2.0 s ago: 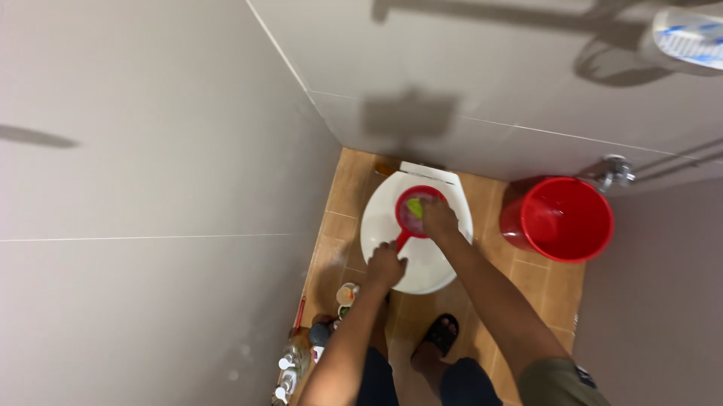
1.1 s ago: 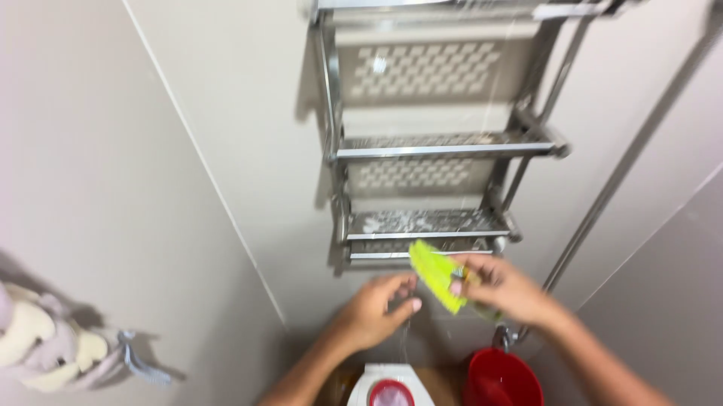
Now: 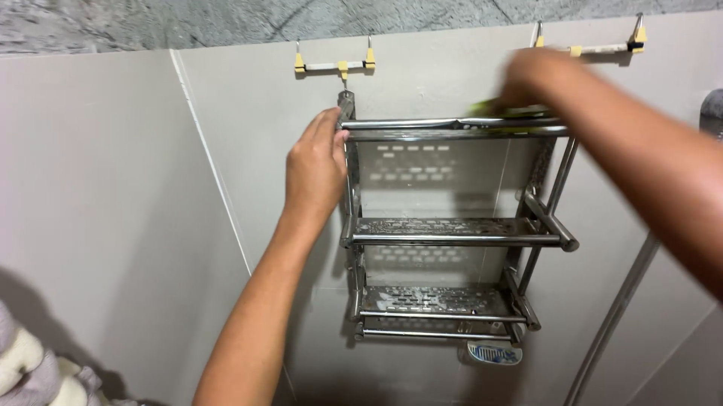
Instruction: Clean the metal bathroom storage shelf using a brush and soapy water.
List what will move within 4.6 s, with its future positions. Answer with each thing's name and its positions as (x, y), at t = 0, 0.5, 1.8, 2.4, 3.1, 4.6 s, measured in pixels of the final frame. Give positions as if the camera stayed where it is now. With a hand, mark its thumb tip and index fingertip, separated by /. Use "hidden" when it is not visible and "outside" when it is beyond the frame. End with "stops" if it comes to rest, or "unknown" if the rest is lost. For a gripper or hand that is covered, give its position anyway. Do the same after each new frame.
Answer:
lime green scrub brush: (508, 114) (399, 119) (519, 121) (561, 129) (596, 91) (548, 129)
left hand: (341, 132)/(336, 109) (347, 135)/(341, 109) (350, 149)/(348, 126) (504, 139)/(484, 143) (525, 134)/(512, 130) (429, 93)/(439, 78)
right hand: (481, 115)/(517, 109) (401, 122)/(404, 109) (517, 132)/(504, 112) (551, 127)/(562, 109) (579, 91)/(614, 65) (487, 127)/(503, 104)

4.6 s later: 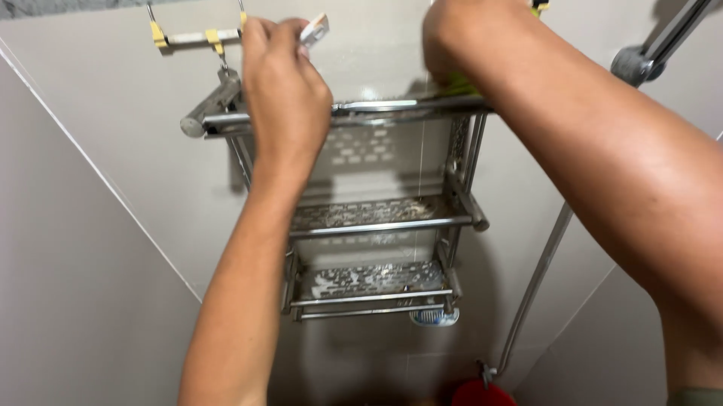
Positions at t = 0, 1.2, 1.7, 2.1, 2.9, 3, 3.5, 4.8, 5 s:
lime green scrub brush: (456, 83) (429, 90) (471, 74) outside (444, 81) (372, 93) (321, 86) (486, 61) (515, 69)
small flat white packet: (314, 30) (233, 84) (225, 78) (221, 80) (205, 82) (206, 83) (180, 88) (392, 61) (401, 63)
left hand: (297, 52)/(305, 31) (217, 98)/(223, 80) (216, 90)/(217, 75) (209, 98)/(212, 77) (197, 96)/(200, 80) (200, 93)/(202, 80) (188, 96)/(177, 85) (419, 87)/(382, 61) (434, 95)/(396, 66)
right hand: (389, 87)/(407, 56) (365, 89)/(389, 68) (452, 85)/(468, 54) (474, 62)/(481, 50) (433, 90)/(419, 81) (374, 101)/(363, 89) (319, 88)/(312, 73) (500, 46)/(497, 32) (516, 52)/(513, 33)

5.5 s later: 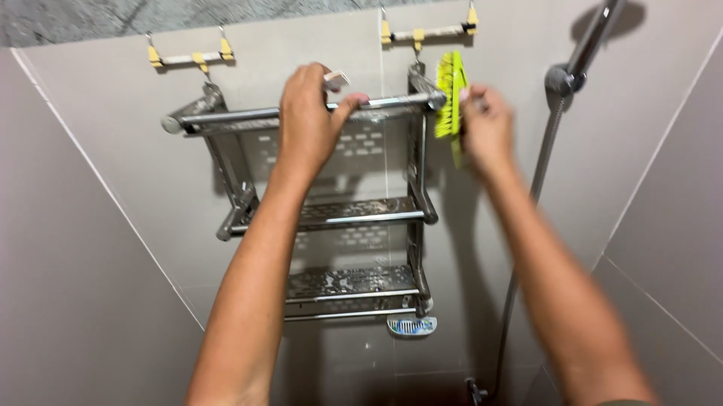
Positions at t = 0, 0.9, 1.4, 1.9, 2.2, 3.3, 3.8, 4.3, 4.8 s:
lime green scrub brush: (452, 99) (411, 155) (416, 135) (405, 150) (424, 204) (374, 199) (283, 209) (270, 202) (225, 210)
small flat white packet: (336, 81) (343, 83) (327, 184) (287, 205) (283, 206) (275, 210) (206, 228) (215, 230) (203, 230)
left hand: (368, 99)/(332, 91) (365, 91)/(334, 89) (330, 189)/(315, 184) (294, 206)/(277, 206) (292, 208)/(275, 207) (278, 211)/(262, 210) (220, 219)/(228, 221) (231, 224)/(235, 217) (231, 226)/(226, 219)
right hand: (460, 96)/(458, 94) (425, 167)/(416, 155) (415, 159)/(414, 147) (424, 155)/(426, 151) (420, 192)/(421, 187) (375, 200)/(370, 188) (303, 204)/(295, 199) (283, 197)/(279, 193) (239, 203)/(230, 195)

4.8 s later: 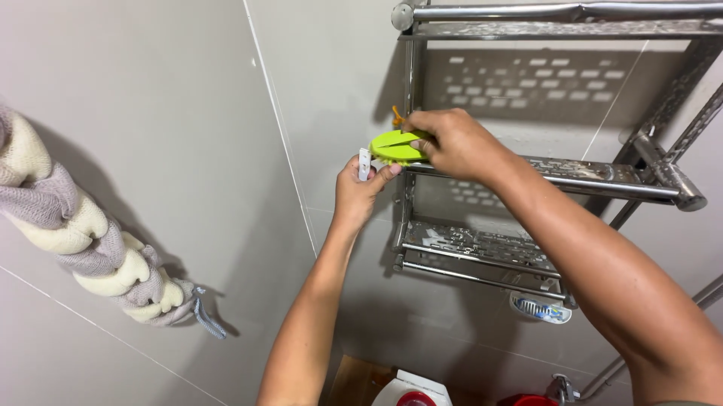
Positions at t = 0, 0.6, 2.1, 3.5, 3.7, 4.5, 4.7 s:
lime green scrub brush: (401, 147) (426, 126) (456, 260) outside outside outside outside
small flat white packet: (364, 164) (370, 163) (376, 310) outside outside outside hidden
left hand: (397, 166)/(385, 157) (404, 171)/(384, 158) (388, 306)/(383, 324) outside outside outside outside
right hand: (419, 142)/(410, 130) (438, 123)/(437, 112) (471, 273)/(467, 261) outside outside outside outside

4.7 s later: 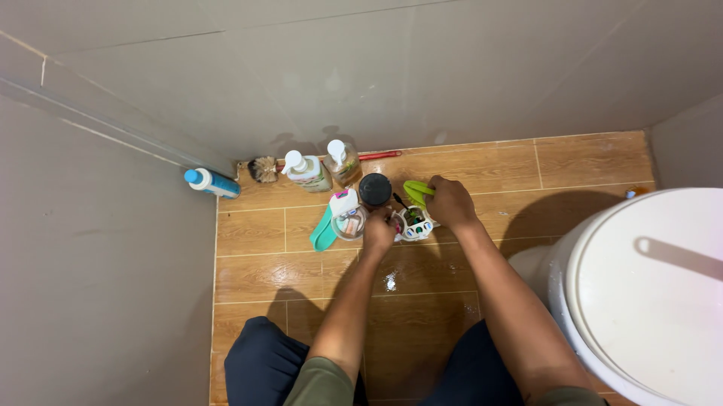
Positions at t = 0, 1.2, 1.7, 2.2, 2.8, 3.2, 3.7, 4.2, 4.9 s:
lime green scrub brush: (418, 192) (592, 299) hidden hidden hidden hidden hidden hidden hidden
left hand: (393, 217)/(391, 209) (538, 283)/(541, 270) unknown
right hand: (425, 195)/(430, 188) (615, 321)/(619, 304) unknown

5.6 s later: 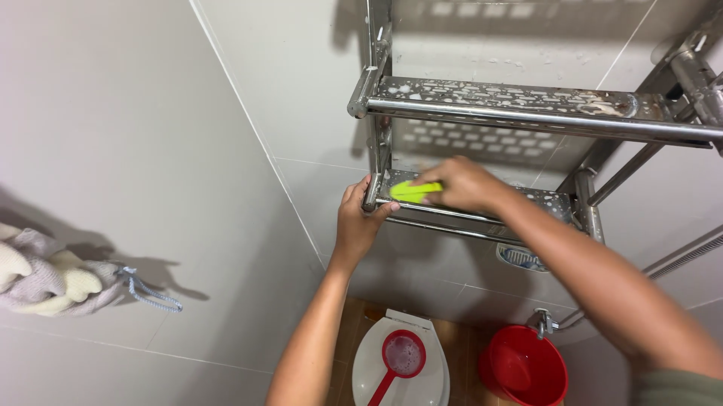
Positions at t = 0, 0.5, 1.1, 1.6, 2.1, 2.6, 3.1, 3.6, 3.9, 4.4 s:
lime green scrub brush: (416, 191) (408, 177) (387, 187) (479, 200) (491, 207) (451, 179) (494, 204) (482, 202) (541, 215) (550, 218)
left hand: (396, 205)/(374, 175) (396, 206)/(371, 175) (392, 208)/(379, 186) (389, 206)/(360, 180) (393, 210)/(361, 187) (444, 172)/(436, 172) (504, 192)/(493, 185) (493, 193)/(483, 192) (535, 208)/(522, 205) (547, 216)/(540, 208)
right hand: (427, 206)/(415, 187) (410, 189)/(402, 171) (391, 193)/(383, 173) (478, 209)/(470, 192) (492, 215)/(482, 196) (453, 220)/(459, 177) (596, 247)/(611, 224) (578, 250)/(594, 227) (579, 250)/(593, 226) (586, 249)/(597, 227)

